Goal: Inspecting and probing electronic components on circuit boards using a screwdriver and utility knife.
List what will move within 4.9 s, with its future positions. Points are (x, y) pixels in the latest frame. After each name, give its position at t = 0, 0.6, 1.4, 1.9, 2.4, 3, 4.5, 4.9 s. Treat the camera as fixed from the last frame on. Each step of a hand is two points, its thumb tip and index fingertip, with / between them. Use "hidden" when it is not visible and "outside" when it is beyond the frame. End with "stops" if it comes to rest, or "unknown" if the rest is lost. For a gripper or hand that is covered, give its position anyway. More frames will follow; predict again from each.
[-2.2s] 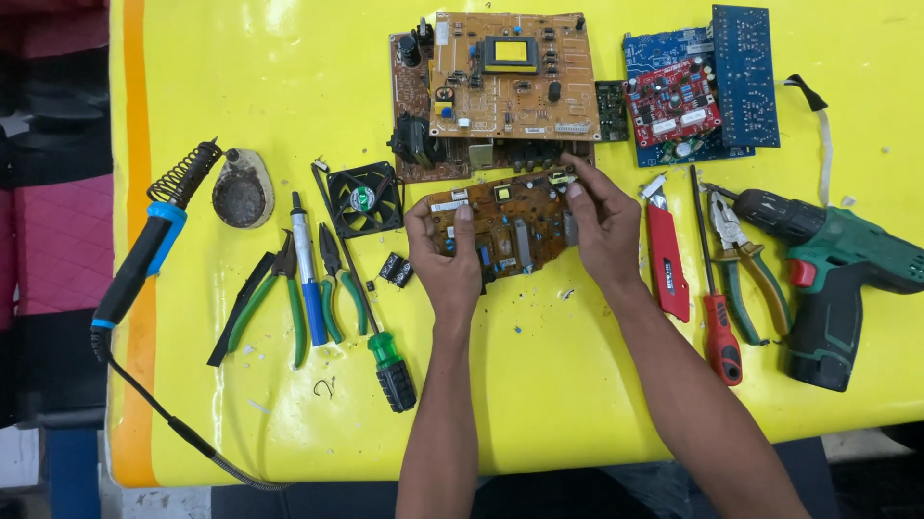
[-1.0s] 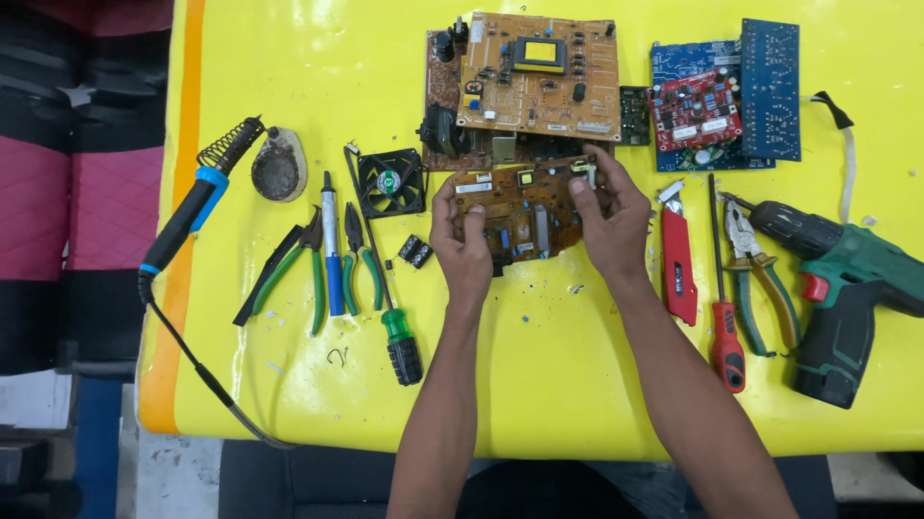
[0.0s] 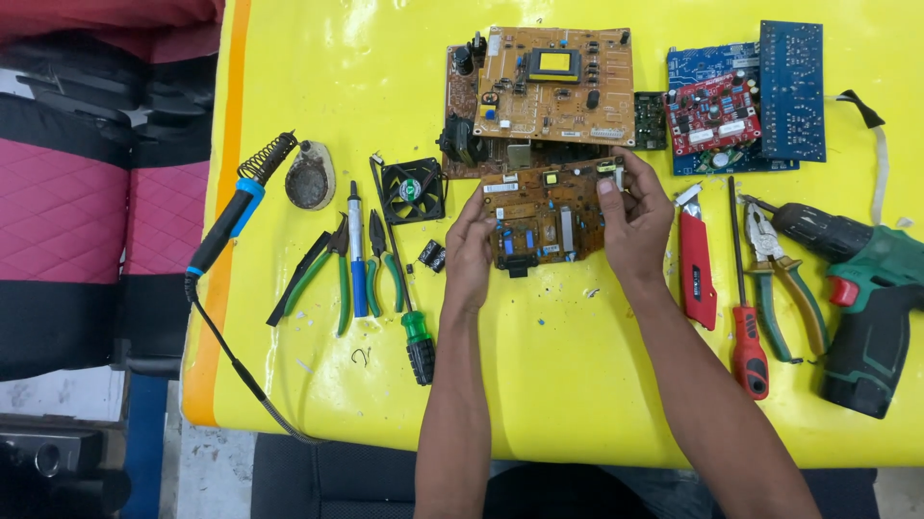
left hand: (487, 231)/(481, 187) (496, 221)/(494, 194) (503, 220)/(499, 191) (506, 218)/(497, 191) (489, 218)/(480, 185) (489, 232)/(477, 184) (497, 226)/(479, 183) (497, 224)/(481, 182)
right hand: (611, 181)/(616, 151) (621, 182)/(629, 150) (617, 180)/(626, 148) (617, 187)/(626, 155) (582, 210)/(617, 151) (601, 223)/(617, 147) (606, 207)/(616, 150) (601, 217)/(613, 156)

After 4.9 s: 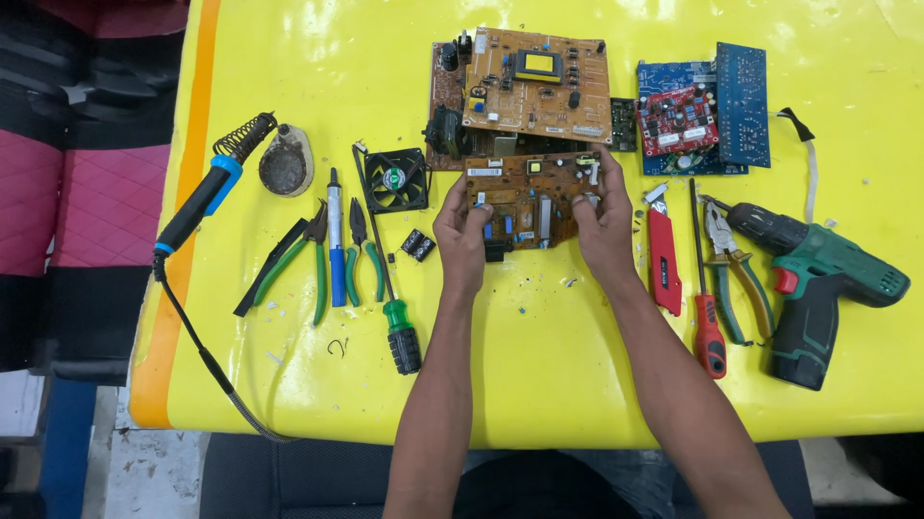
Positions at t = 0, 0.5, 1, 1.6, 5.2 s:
left hand: (483, 213)/(468, 172) (483, 211)/(466, 174) (485, 211)/(469, 173) (493, 208)/(466, 172) (511, 193)/(468, 175)
right hand: (582, 208)/(595, 150) (582, 212)/(594, 146) (583, 208)/(595, 145) (560, 215)/(595, 140) outside

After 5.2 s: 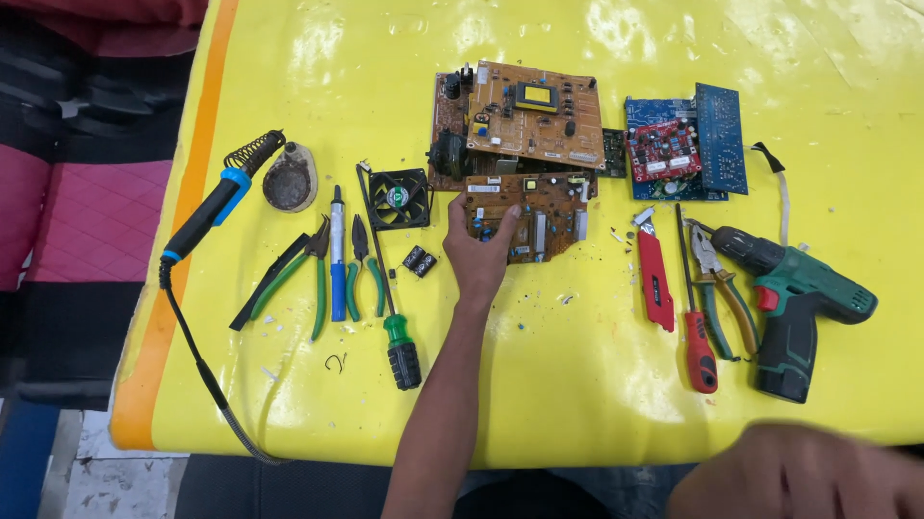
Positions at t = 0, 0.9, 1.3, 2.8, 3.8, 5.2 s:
left hand: (514, 208)/(471, 192) (517, 207)/(468, 189) (519, 214)/(475, 188) (517, 214)/(471, 188) (507, 208)/(471, 195) (491, 212)/(483, 215)
right hand: outside (579, 226)/(600, 183) (577, 230)/(587, 184) (565, 233)/(595, 185) (579, 218)/(595, 177) (582, 215)/(583, 190)

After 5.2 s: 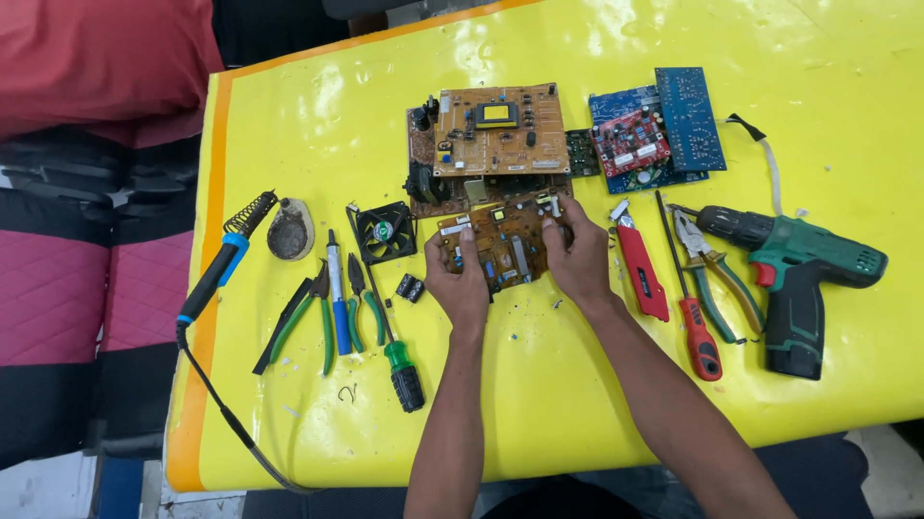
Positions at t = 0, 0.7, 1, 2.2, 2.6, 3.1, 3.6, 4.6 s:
left hand: (461, 235)/(457, 238) (488, 236)/(458, 236) (490, 236)/(456, 240) (462, 244)/(438, 219) (456, 242)/(436, 217) (466, 251)/(440, 223) (480, 249)/(439, 220) (466, 245)/(438, 224)
right hand: (551, 223)/(551, 198) (546, 218)/(551, 192) (539, 224)/(550, 193) (548, 235)/(554, 184) (547, 232)/(554, 184) (542, 232)/(557, 182) (542, 229)/(559, 179) (535, 231)/(551, 180)

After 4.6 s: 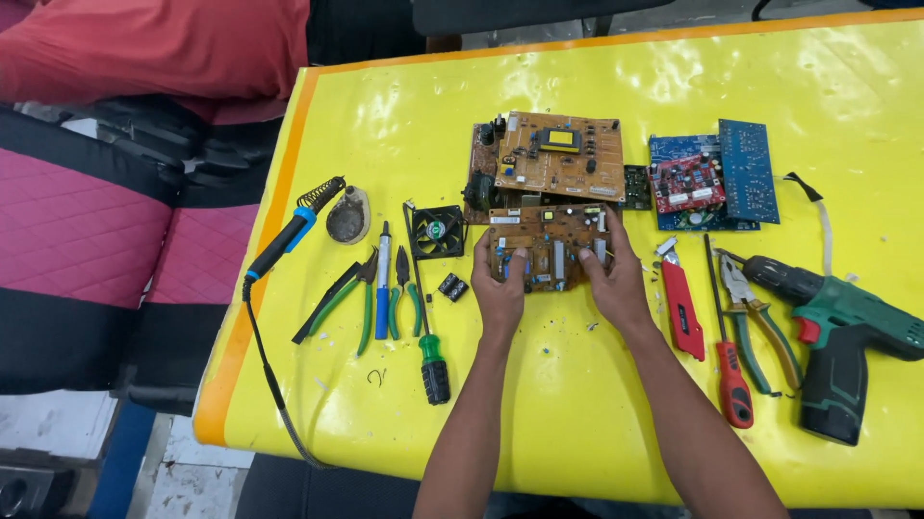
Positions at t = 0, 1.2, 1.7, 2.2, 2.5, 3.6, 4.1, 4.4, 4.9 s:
left hand: (517, 252)/(493, 229) (515, 241)/(506, 253) (519, 253)/(505, 247) (521, 255)/(499, 237) (524, 255)/(504, 236) (520, 256)/(511, 245) (523, 264)/(510, 243) (525, 271)/(514, 241) (539, 274)/(504, 232)
right hand: (586, 250)/(608, 205) (580, 251)/(602, 206) (584, 251)/(606, 206) (588, 250)/(609, 207) (586, 251)/(606, 207) (589, 257)/(610, 206) (589, 268)/(609, 207) (585, 269)/(613, 203) (578, 264)/(615, 207)

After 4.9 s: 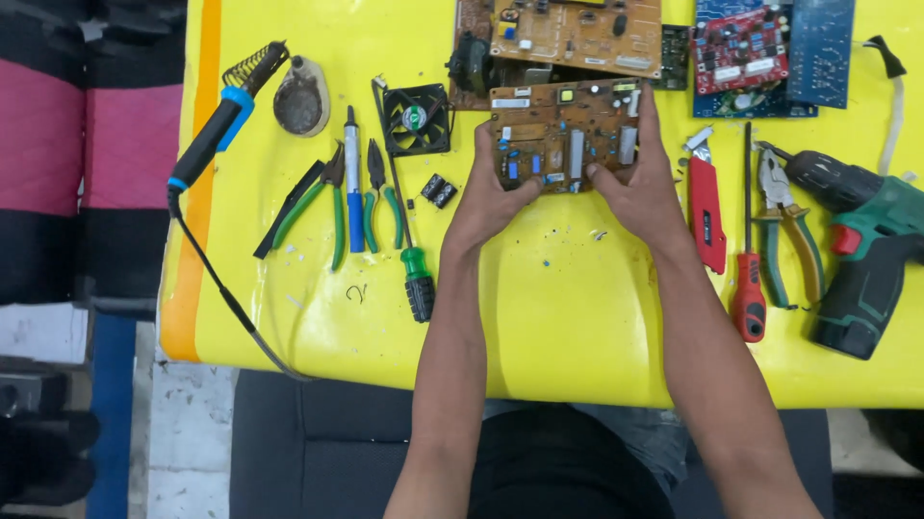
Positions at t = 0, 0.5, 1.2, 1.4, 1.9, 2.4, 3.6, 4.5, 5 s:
left hand: (540, 174)/(498, 119) (548, 178)/(487, 122) (553, 175)/(497, 122) (554, 177)/(489, 122) (548, 175)/(489, 119) (542, 184)/(501, 121) (523, 183)/(497, 124) (518, 164)/(486, 98) (547, 161)/(494, 109)

